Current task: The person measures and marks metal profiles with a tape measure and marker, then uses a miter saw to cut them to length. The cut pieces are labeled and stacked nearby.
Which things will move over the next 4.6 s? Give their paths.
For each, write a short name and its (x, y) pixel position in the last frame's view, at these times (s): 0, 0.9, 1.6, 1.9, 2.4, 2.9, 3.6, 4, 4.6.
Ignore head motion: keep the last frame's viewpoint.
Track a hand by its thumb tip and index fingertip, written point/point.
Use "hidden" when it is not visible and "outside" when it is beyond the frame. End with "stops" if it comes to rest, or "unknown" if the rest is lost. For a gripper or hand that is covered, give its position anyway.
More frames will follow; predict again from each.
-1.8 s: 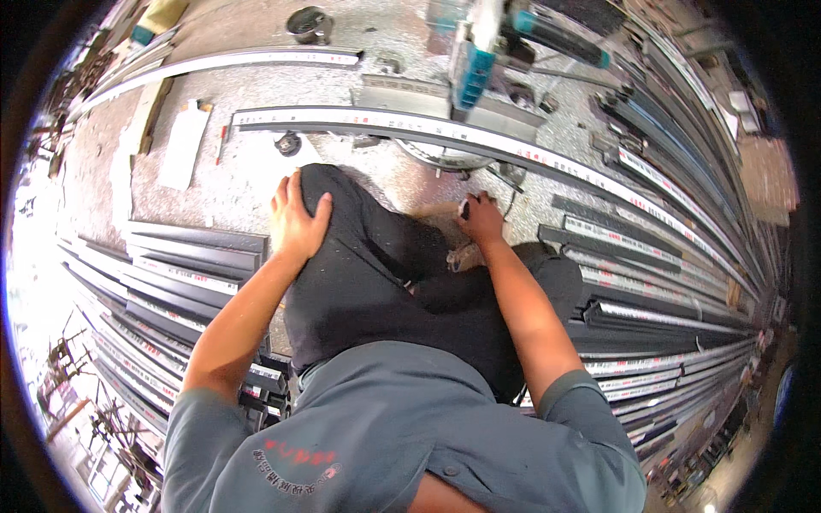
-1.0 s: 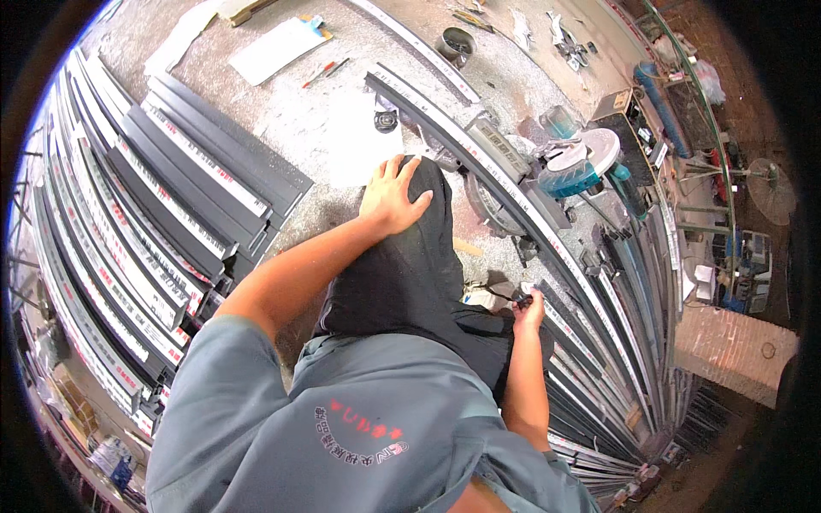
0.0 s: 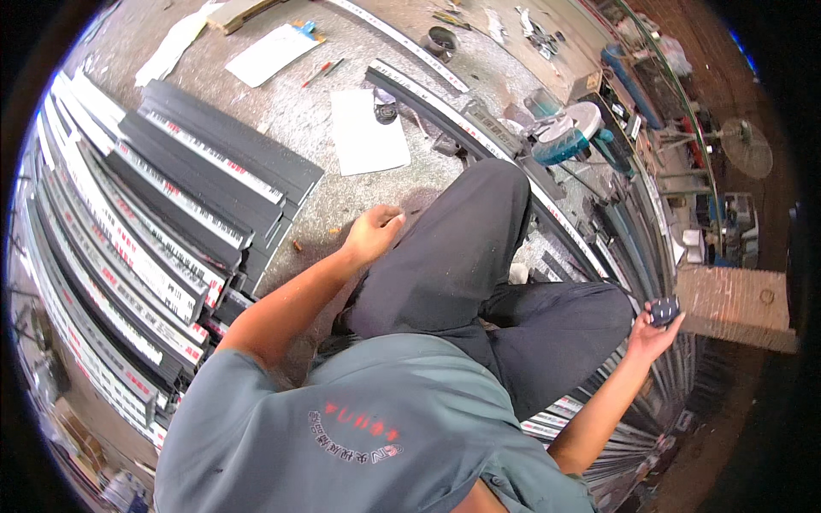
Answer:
black and silver tape measure: (663, 312) (412, 199) (371, 178) (386, 173) (383, 170) (386, 185) (386, 179) stops
left hand: (403, 220)/(400, 215) (400, 161)/(436, 195) (372, 145)/(389, 168) (387, 142)/(402, 166) (386, 138)/(399, 162) (383, 150)/(400, 176) stops
right hand: (683, 315)/(668, 300) (589, 247)/(600, 232) (506, 248)/(498, 241) (496, 252)/(494, 252) (474, 235)/(473, 233) (456, 239)/(460, 227) (466, 227)/(475, 208) (461, 222)/(472, 207) (464, 228)/(468, 211)

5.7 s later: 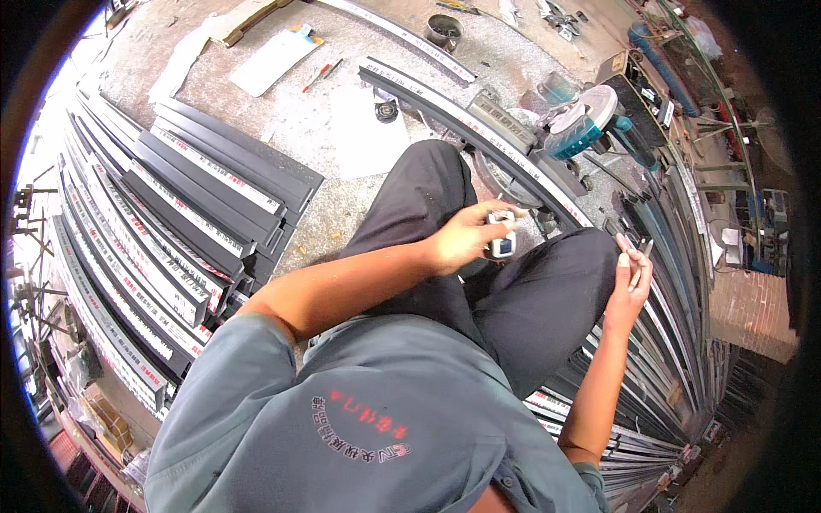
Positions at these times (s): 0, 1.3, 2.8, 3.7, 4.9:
black and silver tape measure: (502, 235) (627, 217) (601, 228) (593, 214) (595, 233)
green pen: (644, 249) hidden (608, 231) (603, 213) (576, 207)
long metal profile with printed film: (520, 167) (520, 167) (565, 220) (564, 192) (564, 192)
left hand: (511, 222)/(521, 212) (484, 26)/(489, 38) (431, 127)/(438, 107) (531, 204)/(560, 210) (523, 176)/(548, 191)
right hand: (623, 257)/(625, 251) (611, 227)/(625, 212) (582, 234)/(592, 238) (579, 208)/(590, 217) (559, 203)/(559, 200)

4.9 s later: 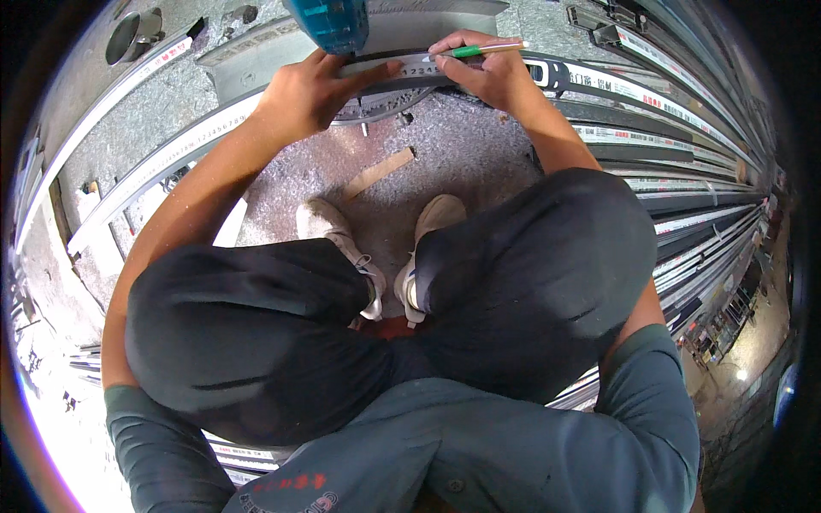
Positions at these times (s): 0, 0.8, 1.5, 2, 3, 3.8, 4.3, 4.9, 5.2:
black and silver tape measure: (546, 74) (546, 74) (546, 74) (508, 75) hidden (496, 180) stops
green pen: (477, 50) (465, 43) (463, 41) (517, 85) hidden (477, 144) stops
long metal profile with printed film: (421, 69) (421, 69) (421, 69) (421, 69) (338, 86) (422, 28) (422, 26) (429, 27) (457, 30)
left hand: (343, 81)/(399, 69) (348, 86)/(392, 67) (348, 86)/(392, 66) (328, 92)/(364, 51) (282, 116)/(266, 77) (233, 92)/(213, 57) (239, 87)/(212, 61) (247, 80)/(217, 56) (248, 75)/(217, 52)
right hand: (441, 61)/(438, 53) (431, 57)/(428, 52) (430, 53)/(425, 49) (495, 73)/(501, 51) (486, 155)/(506, 128) (467, 50)/(481, 8) (467, 50)/(477, 9) (475, 50)/outside unknown

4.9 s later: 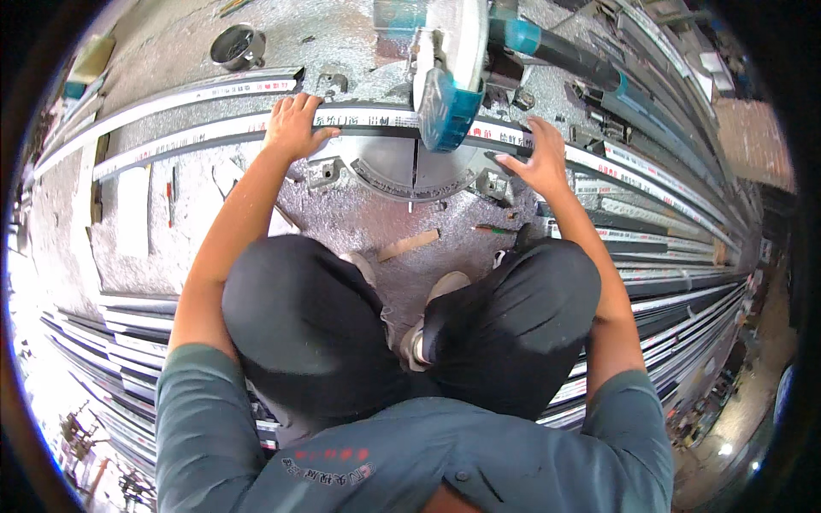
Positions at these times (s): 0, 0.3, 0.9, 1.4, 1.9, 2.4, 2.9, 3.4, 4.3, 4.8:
long metal profile with printed film: (488, 135) (501, 143) (460, 150) (465, 146) (493, 161) (494, 160) (493, 161) (499, 164) (490, 164) (479, 173)
teal miter saw: (452, 77) (452, 77) (452, 77) (469, 50) (462, 76) (458, 81) (456, 79) (458, 76) (459, 82) (469, 87)
left hand: (337, 131)/(318, 100) (339, 127)/(318, 97) (341, 125)/(312, 94) (342, 122)/(313, 91) (343, 125)/(319, 98) (339, 129)/(318, 103) (342, 121)/(318, 92) (342, 120)/(318, 88) (346, 119)/(319, 89) (363, 111)/(328, 83)
right hand: (507, 155)/(532, 119) (570, 153)/(614, 108) (469, 134)/(477, 54) (505, 7)/(534, 26) (501, 56)/(553, 76) (495, 73)/(549, 90) (491, 72)/(545, 87) (492, 74)/(545, 86) (492, 83)/(541, 89) (505, 89)/(539, 90)

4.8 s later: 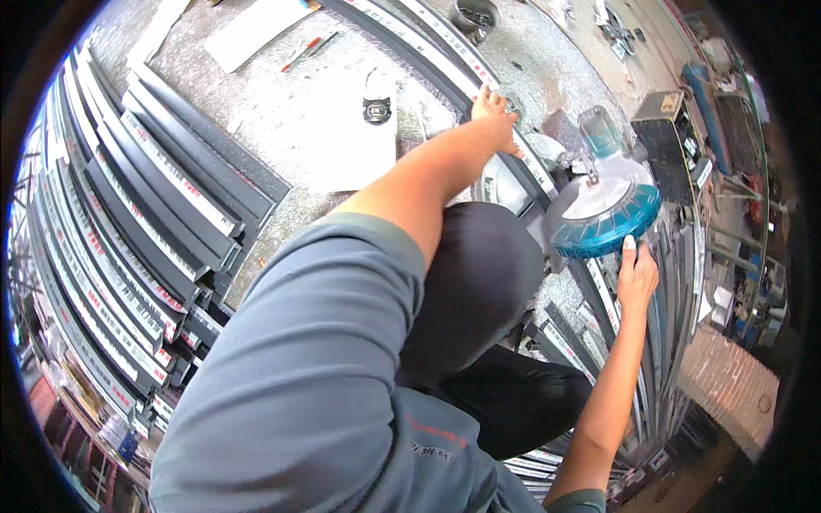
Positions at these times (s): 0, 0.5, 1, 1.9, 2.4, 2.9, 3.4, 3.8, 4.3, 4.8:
long metal profile with printed film: (584, 269) (583, 279) (608, 308) (601, 284) (611, 318) stops
short metal profile with printed film: hidden hidden hidden hidden (436, 75) (399, 81) hidden hidden hidden outside
teal miter saw: (603, 215) (589, 225) (576, 231) (561, 233) (613, 199) (614, 194) (609, 199) stops
left hand: (520, 157)/(511, 114) (521, 155)/(509, 115) (519, 155)/(511, 114) (519, 154)/(512, 120) (497, 151)/(496, 106) (424, 108)/(438, 94) unknown
right hand: (627, 239)/(633, 250) (599, 253)/(609, 257) (567, 263)/(577, 270) (536, 266)/(561, 267) (650, 209)/(656, 215) (653, 198)/(658, 206) (664, 245)/(671, 237) (597, 311)/(611, 303) (539, 318)/(552, 310) (510, 285)/(518, 279)

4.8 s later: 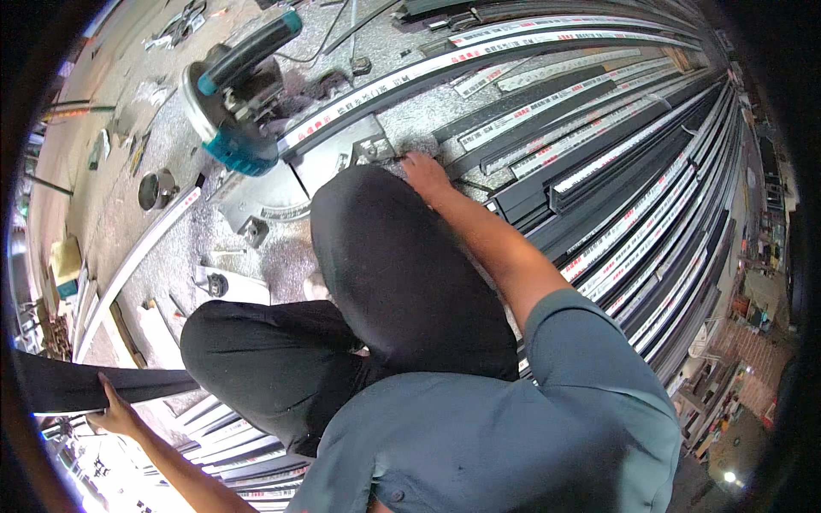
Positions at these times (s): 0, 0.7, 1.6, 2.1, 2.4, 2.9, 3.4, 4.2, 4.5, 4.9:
short metal profile with printed film: (96, 387) (153, 235) (313, 338) (291, 403) (278, 411) (279, 417) (282, 415) (278, 413) (248, 418) (221, 384)
black marker: hidden hidden (566, 188) (461, 351) (360, 434) (415, 362) (422, 370) (370, 439) (345, 429) (325, 343)
left hand: (101, 374)/(93, 391) (174, 389)/(116, 366) (302, 396)/(283, 354) (355, 419)/(300, 391) (343, 443)/(312, 430) (316, 457)/(294, 434) (326, 457)/(296, 435) (334, 446)/(301, 430) (343, 442)/(316, 419) (285, 452)/(204, 433)
right hand: (405, 177)/(404, 165) (383, 181)/(383, 178) (545, 173)/(539, 172) (451, 356)/(446, 328) (346, 435)/(347, 426) (394, 354)/(379, 351) (405, 358)/(393, 362) (366, 444)/(364, 425) (352, 438)/(354, 410) (334, 357)/(314, 323)

